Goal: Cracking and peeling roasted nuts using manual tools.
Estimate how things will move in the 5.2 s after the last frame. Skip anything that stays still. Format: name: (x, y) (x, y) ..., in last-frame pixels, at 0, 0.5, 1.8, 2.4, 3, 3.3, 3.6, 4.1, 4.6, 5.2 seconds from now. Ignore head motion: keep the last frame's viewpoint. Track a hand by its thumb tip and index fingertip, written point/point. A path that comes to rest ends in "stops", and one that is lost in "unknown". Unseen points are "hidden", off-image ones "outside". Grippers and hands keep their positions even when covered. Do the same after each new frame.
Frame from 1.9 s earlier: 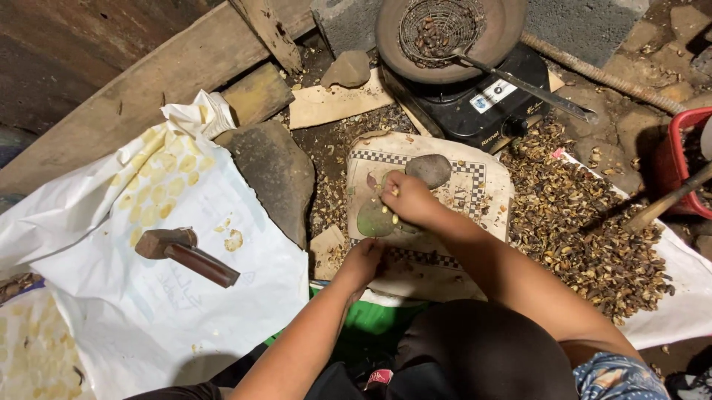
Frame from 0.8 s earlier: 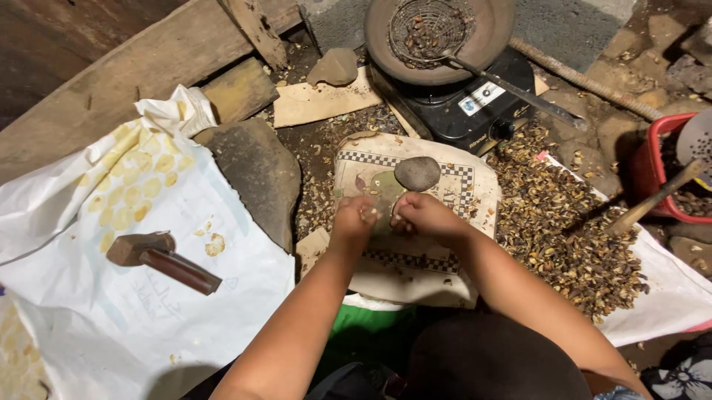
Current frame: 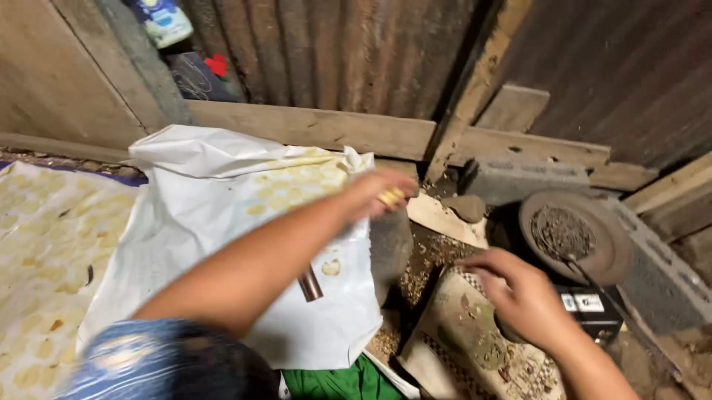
short hammer with brown handle: (308, 282) (295, 237) (369, 211) (369, 206) (356, 213) (368, 161) (342, 212) (341, 212) (340, 219) (335, 212)
handful of pale peeled nuts: (390, 197) (262, 211) hidden hidden hidden hidden hidden hidden hidden hidden
left hand: (404, 178)/(414, 186) (263, 197)/(271, 195) (336, 215)/(336, 211) (323, 214)/(322, 208) (318, 211)/(318, 208) (326, 210)/(324, 208) (311, 219)/(310, 212) (304, 217)/(303, 213) (310, 220)/(305, 216) (295, 220)/(294, 214)
right hand: (481, 277)/(467, 263) (290, 246)/(305, 242) (357, 212)/(375, 210) (357, 212)/(372, 209) (350, 213)/(368, 211) (357, 168)/(366, 173) (332, 217)/(349, 213) (335, 217)/(350, 213) (331, 224)/(348, 217) (329, 211)/(345, 209)

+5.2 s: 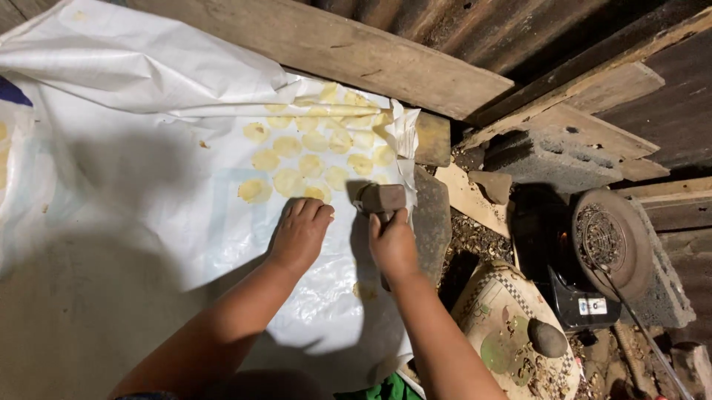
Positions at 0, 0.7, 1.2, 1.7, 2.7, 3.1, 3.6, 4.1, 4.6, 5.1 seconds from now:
short hammer with brown handle: (384, 210) (459, 181) (381, 199) (425, 191) (377, 201) (430, 193) (350, 220) (364, 215) (342, 222) (358, 216)
left hand: (331, 223)/(330, 214) (347, 206)/(340, 200) (317, 232)/(316, 216) (336, 211)/(338, 192) (301, 230)/(302, 220) (316, 229)/(316, 222) (291, 230)/(286, 220) (306, 234)/(305, 226) (287, 227)/(285, 218) (283, 235)/(285, 224)
right hand: (378, 210)/(399, 208) (428, 197)/(437, 199) (367, 210)/(383, 207) (406, 202)/(411, 200) (361, 213)/(380, 205) (413, 207)/(419, 222) (341, 231)/(360, 227) (352, 231)/(369, 218) (335, 240)/(357, 228) (351, 234)/(371, 229)

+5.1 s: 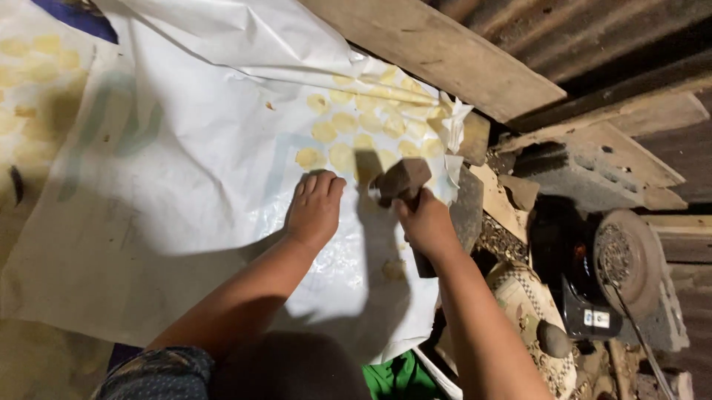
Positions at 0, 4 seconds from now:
short hammer with brown handle: (405, 194) (459, 218)
right hand: (396, 210)/(414, 209) (649, 273)/(643, 271)

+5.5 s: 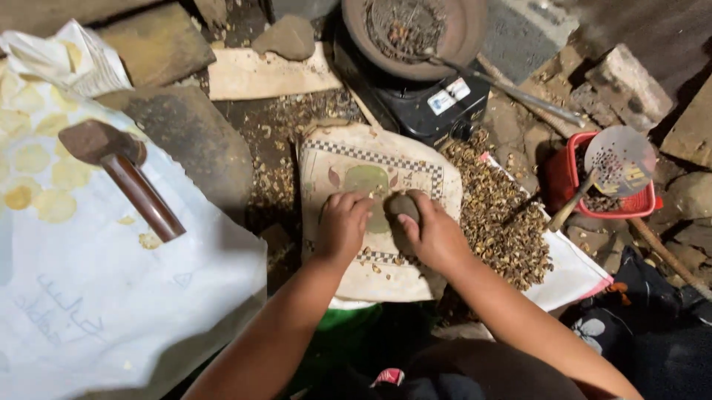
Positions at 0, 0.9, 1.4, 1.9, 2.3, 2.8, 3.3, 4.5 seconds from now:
round grey stone: (403, 209) (393, 204) (389, 206) (384, 198) (378, 197) (366, 202) (373, 204) (372, 197)
left hand: (365, 218)/(370, 206) (356, 216)/(360, 201) (362, 211)/(362, 201) (351, 212)/(355, 197) (356, 210)/(355, 199) (352, 217)/(347, 195) (351, 208)/(349, 197) (355, 214)/(349, 200)
right hand: (400, 222)/(406, 195) (388, 220)/(389, 192) (389, 222)/(394, 197) (382, 213)/(386, 185) (380, 212)/(383, 187) (375, 215)/(375, 186) (374, 217)/(371, 189) (373, 216)/(377, 188)

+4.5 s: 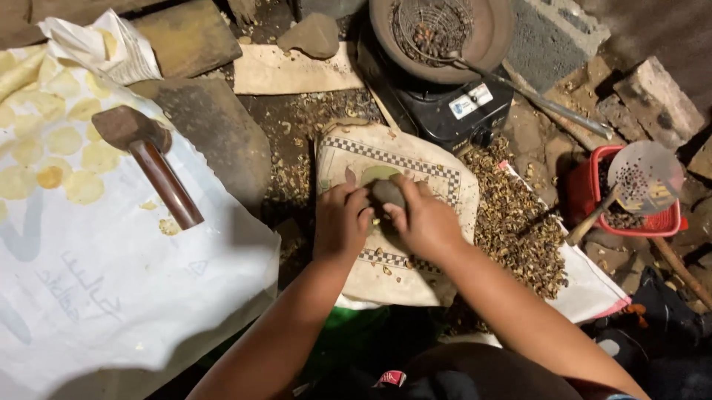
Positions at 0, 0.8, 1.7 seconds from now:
round grey stone: (387, 193) (387, 187) (382, 179)
right hand: (387, 212)/(393, 184) (381, 196)/(387, 175) (378, 188)/(389, 171)

